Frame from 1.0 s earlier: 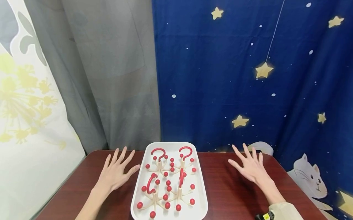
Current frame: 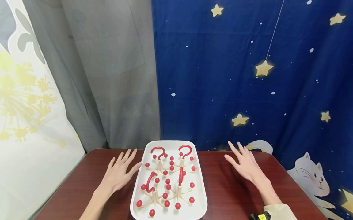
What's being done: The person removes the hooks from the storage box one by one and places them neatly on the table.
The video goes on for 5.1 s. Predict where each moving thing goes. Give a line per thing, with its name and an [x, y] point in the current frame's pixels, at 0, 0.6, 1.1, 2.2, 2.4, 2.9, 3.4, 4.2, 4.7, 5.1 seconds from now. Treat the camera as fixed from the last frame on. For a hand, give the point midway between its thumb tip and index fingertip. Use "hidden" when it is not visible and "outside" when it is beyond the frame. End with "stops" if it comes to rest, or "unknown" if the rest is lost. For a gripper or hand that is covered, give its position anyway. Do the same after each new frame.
red and cream multi-prong hook: [179, 189] [179, 189] [179, 189] [179, 188] [179, 188] [178, 184] [184, 174] [208, 163] [218, 159] [219, 159]
left hand: [134, 157] [133, 157] [136, 158] [139, 166] stops
right hand: [225, 150] [215, 152] [197, 161] [177, 171] [176, 172] [177, 167] [185, 157] [212, 150] [222, 149] [223, 149]

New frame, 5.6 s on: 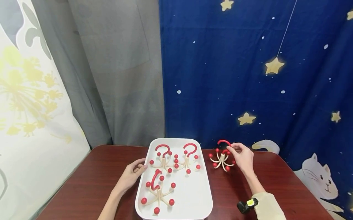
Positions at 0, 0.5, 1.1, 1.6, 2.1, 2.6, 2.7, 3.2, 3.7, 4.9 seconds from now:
red and cream multi-prong hook: [187, 159] [187, 159] [187, 159] [187, 159] [187, 159] [187, 158] [187, 158] [187, 158] [191, 152] [216, 147]
right hand: [227, 148] [228, 150] [229, 144] [217, 141] [201, 143] [192, 146] [191, 146] [191, 148] [197, 141] [226, 134]

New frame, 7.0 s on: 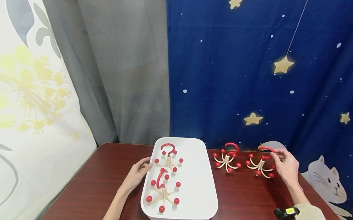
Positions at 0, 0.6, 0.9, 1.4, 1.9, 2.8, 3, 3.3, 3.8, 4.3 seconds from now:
right hand: [271, 153] [272, 149] [265, 146] [242, 142] [217, 145] [174, 169] [167, 175] [159, 176] [157, 179] [161, 175]

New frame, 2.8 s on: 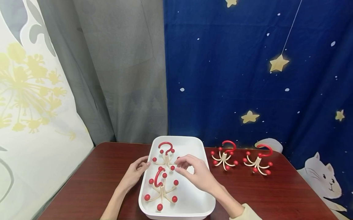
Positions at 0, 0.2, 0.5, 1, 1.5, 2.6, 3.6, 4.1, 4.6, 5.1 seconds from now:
red and cream multi-prong hook: [162, 188] [162, 188] [162, 188] [163, 189] [164, 188] [176, 171] [218, 162] [242, 163] [260, 171] [273, 180]
right hand: [172, 168] [165, 173] [157, 175] [154, 177] [158, 173] [177, 154] [222, 144] [248, 145] [268, 152] [280, 161]

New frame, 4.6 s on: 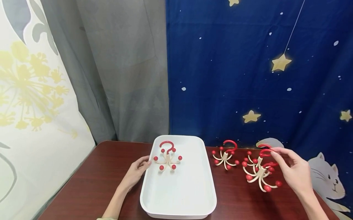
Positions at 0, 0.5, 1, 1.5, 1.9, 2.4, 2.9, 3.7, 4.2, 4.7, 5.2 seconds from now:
red and cream multi-prong hook: [262, 170] [274, 179] [277, 188] [279, 191] stops
right hand: [270, 152] [282, 161] [284, 170] [286, 173] [289, 171] [289, 164] [277, 158] [243, 152] [224, 146] [204, 140] [186, 137]

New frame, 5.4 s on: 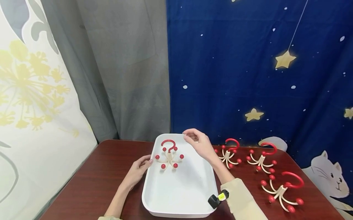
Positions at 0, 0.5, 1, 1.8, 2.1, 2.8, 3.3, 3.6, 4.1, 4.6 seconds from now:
red and cream multi-prong hook: [169, 154] [169, 154] [169, 155] [178, 148] [190, 145] [215, 152] [232, 162] [238, 170] [241, 180] [237, 182]
right hand: [181, 136] [171, 141] [169, 146] [182, 138] [195, 133] [222, 140] [240, 151] [246, 158] [248, 169] [246, 173]

